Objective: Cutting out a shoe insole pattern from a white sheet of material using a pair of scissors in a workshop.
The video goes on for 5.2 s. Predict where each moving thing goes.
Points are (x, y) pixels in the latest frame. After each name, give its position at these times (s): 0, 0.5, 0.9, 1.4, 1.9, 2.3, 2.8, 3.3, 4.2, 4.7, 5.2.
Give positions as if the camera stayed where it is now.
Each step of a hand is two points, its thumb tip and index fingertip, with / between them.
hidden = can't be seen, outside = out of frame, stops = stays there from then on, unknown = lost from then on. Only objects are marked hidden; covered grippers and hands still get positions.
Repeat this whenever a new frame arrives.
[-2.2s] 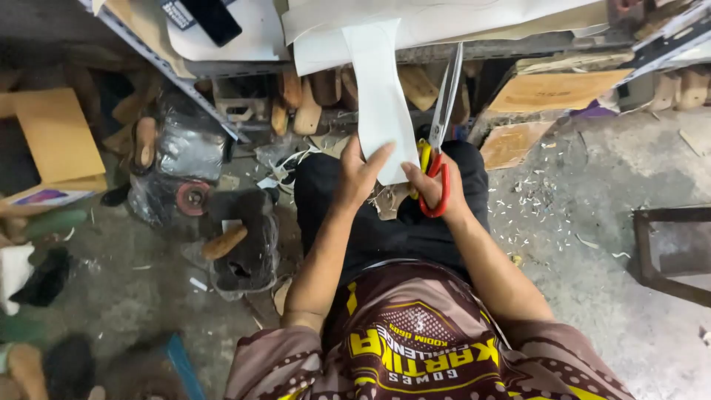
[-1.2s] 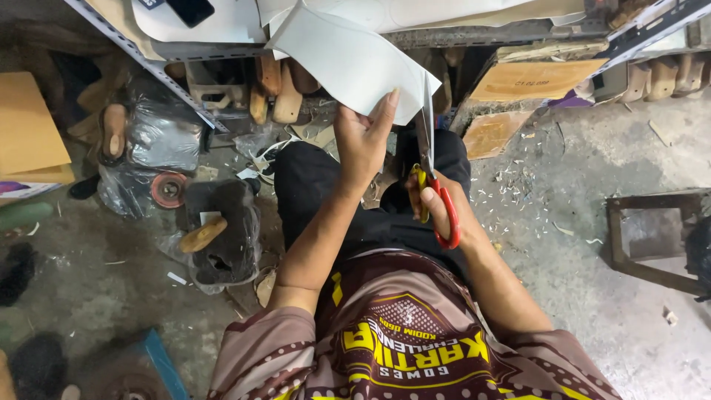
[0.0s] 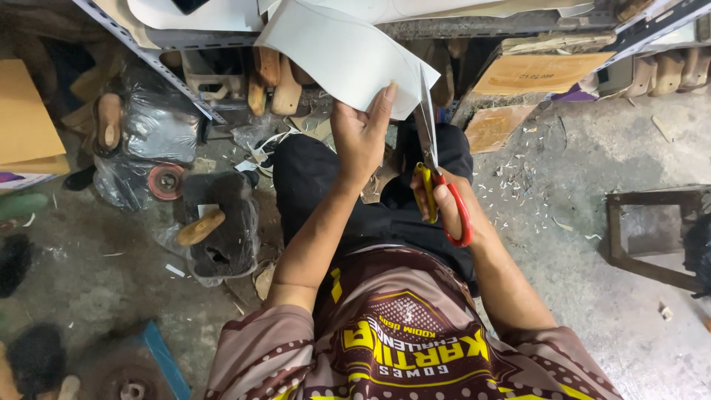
white insole pattern sheet: (349, 58) (349, 61) (358, 66) (359, 67) (364, 70) (371, 75) (369, 75) (383, 84) (384, 86) (389, 94) (386, 94)
left hand: (391, 89)/(369, 72) (393, 95)/(375, 77) (408, 107)/(397, 83) (401, 110)/(388, 82) (382, 95)/(384, 93) (392, 105)/(396, 96) (390, 104)/(388, 90) (399, 116)/(398, 89) (401, 118)/(401, 99) (401, 126)/(401, 91) (395, 129)/(397, 96)
right hand: (436, 187)/(410, 190) (440, 183)/(414, 193) (447, 189)/(413, 181) (448, 186)/(418, 194) (445, 198)/(414, 203) (448, 193)/(416, 196) (443, 194)/(419, 205) (450, 193)/(417, 199) (449, 193)/(421, 203) (450, 191)/(421, 201) (447, 195)/(428, 209)

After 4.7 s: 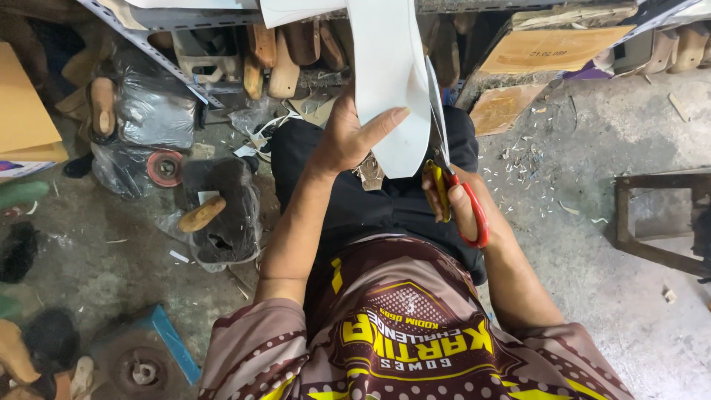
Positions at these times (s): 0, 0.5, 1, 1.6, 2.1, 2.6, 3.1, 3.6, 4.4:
white insole pattern sheet: (389, 78) (385, 77) (390, 84) (391, 91) (400, 97) (406, 103) (403, 98) (417, 115) (421, 123)
scissors with red and yellow handles: (441, 157) (442, 162) (437, 162) (436, 164) (441, 164) (446, 168) (441, 169) (451, 172) (454, 173)
left hand: (402, 113)/(402, 74) (395, 116)/(397, 80) (390, 81)/(371, 98) (389, 82)/(387, 83) (404, 90)/(393, 104) (411, 100)/(396, 118) (398, 66)/(401, 57) (412, 92)/(405, 94) (417, 98)/(412, 105)
right hand: (454, 184)/(424, 192) (451, 188)/(430, 200) (450, 190)/(423, 195) (444, 188)/(428, 200) (444, 185)/(431, 207) (442, 180)/(425, 200) (441, 183)/(431, 210) (446, 186)/(441, 210) (447, 177)/(428, 201)

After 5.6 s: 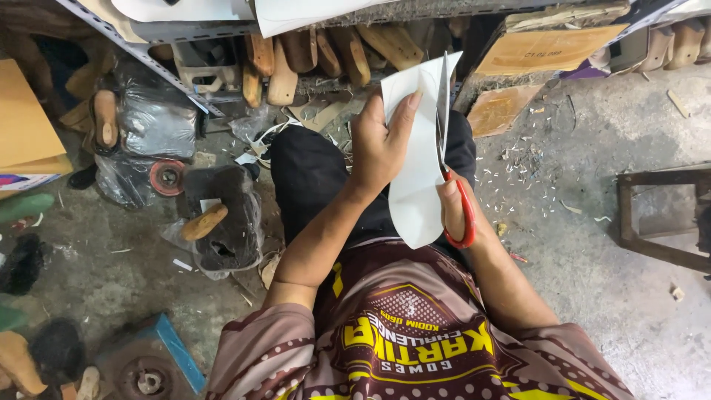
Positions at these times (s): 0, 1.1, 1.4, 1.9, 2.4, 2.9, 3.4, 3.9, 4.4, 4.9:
white insole pattern sheet: (419, 153) (402, 152) (396, 159) (374, 162) (372, 168) (376, 167) (377, 166) (361, 166) (345, 170) (390, 141)
scissors with red and yellow handles: (444, 161) (439, 160) (443, 158) (447, 164) (448, 162) (449, 160) (450, 161) (451, 164) (452, 169) (454, 147)
left hand: (413, 93)/(406, 103) (408, 95)/(401, 104) (409, 110)/(398, 123) (399, 114)/(390, 124) (412, 113)/(410, 122) (416, 115)/(403, 132) (413, 113)/(403, 132) (401, 113)/(395, 126) (392, 128)/(382, 140) (409, 91)/(396, 112)
right hand: (442, 170)/(414, 187) (449, 185)/(424, 197) (454, 184)/(420, 188) (458, 191)/(435, 201) (461, 197)/(434, 194) (462, 197)/(436, 192) (461, 194)/(437, 195) (462, 193)/(446, 205) (461, 194)/(464, 210) (454, 179)/(426, 168)

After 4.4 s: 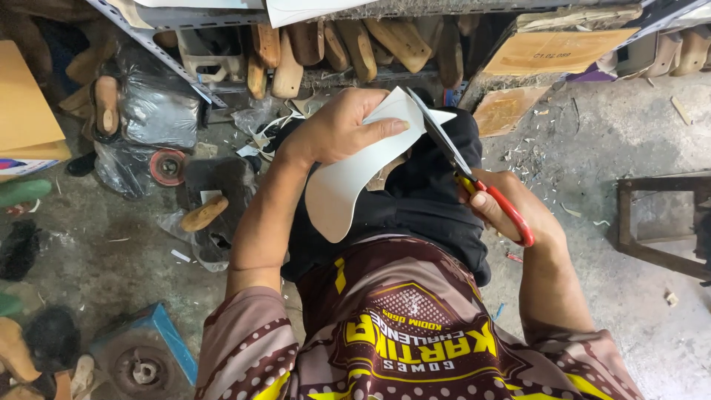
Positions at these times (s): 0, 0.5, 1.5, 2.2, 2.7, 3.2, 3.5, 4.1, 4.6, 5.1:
white insole pattern sheet: (353, 167) (403, 138) (419, 144) (416, 144) stops
scissors with red and yellow handles: (462, 169) (464, 146) (449, 150) stops
left hand: (403, 126)/(393, 138) (425, 89)/(410, 109) (421, 90)/(420, 113) (419, 94)/(413, 122) (418, 89)/(407, 121) (424, 90)/(411, 124) stops
right hand: (470, 194)/(471, 211) (464, 179)/(434, 167) (450, 179)/(439, 187) (455, 176)/(441, 190) (460, 180)/(440, 192) (456, 186)/(438, 184) stops

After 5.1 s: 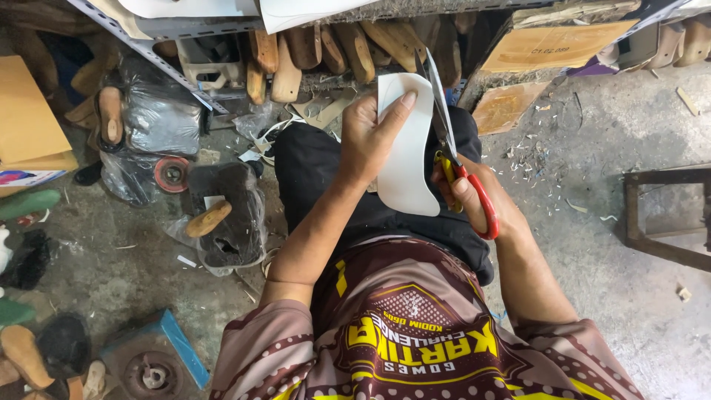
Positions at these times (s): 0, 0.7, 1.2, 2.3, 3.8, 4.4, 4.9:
white insole pattern sheet: (407, 146) (407, 146) (400, 147) (411, 146) (367, 83) (367, 87) (363, 88)
scissors with red and yellow handles: (450, 151) (451, 153) (452, 153) (474, 115) (446, 145) stops
left hand: (415, 88)/(405, 123) (423, 88)/(409, 126) (420, 96)/(406, 131) (434, 98)/(414, 132) (409, 67)/(413, 62) (414, 69)/(414, 63) (412, 70)/(415, 69)
right hand: (458, 184)/(435, 186) (459, 178)/(436, 189) (461, 181)/(443, 191) (436, 141)/(436, 136) (441, 178)/(415, 169) (440, 175)/(421, 168) (444, 173)/(422, 172)

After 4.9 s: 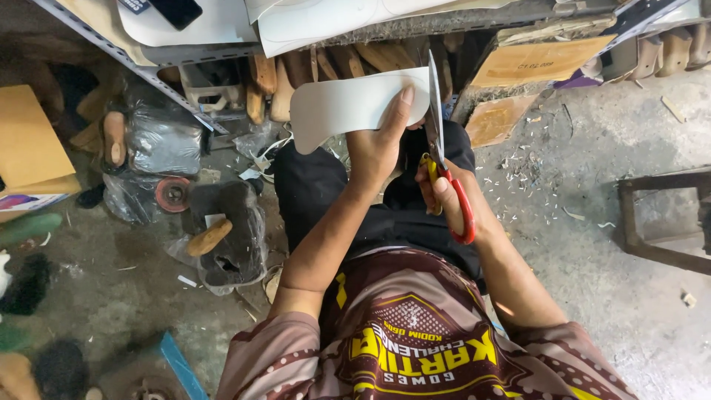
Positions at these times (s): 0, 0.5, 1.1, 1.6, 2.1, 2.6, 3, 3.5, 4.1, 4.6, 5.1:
white insole pattern sheet: (355, 104) (359, 108) (353, 99) (346, 89) (344, 84) (347, 86) (349, 89) (359, 66) (365, 68) (375, 75) (374, 73)
scissors with red and yellow handles: (438, 153) (440, 152) (442, 154) (439, 159) (441, 165) (436, 169) (439, 172) (438, 169) (442, 168) stops
left hand: (401, 87)/(404, 86) (406, 96)/(406, 93) (405, 94)/(402, 92) (403, 100)/(402, 102) (399, 110)/(397, 112) (400, 123)/(397, 124) (400, 129)/(399, 123) (378, 98)/(374, 106) (387, 105)/(385, 115) (397, 116)/(399, 110) (398, 115)/(398, 120)
right hand: (437, 182)/(416, 182) (444, 184)/(415, 177) (447, 183)/(426, 188) (452, 191)/(427, 195) (451, 192)/(434, 202) (446, 199)/(431, 206) (445, 194)/(438, 210) (448, 194)/(433, 205) (448, 190)/(435, 205) (451, 195)/(430, 198) (448, 190)/(432, 201)

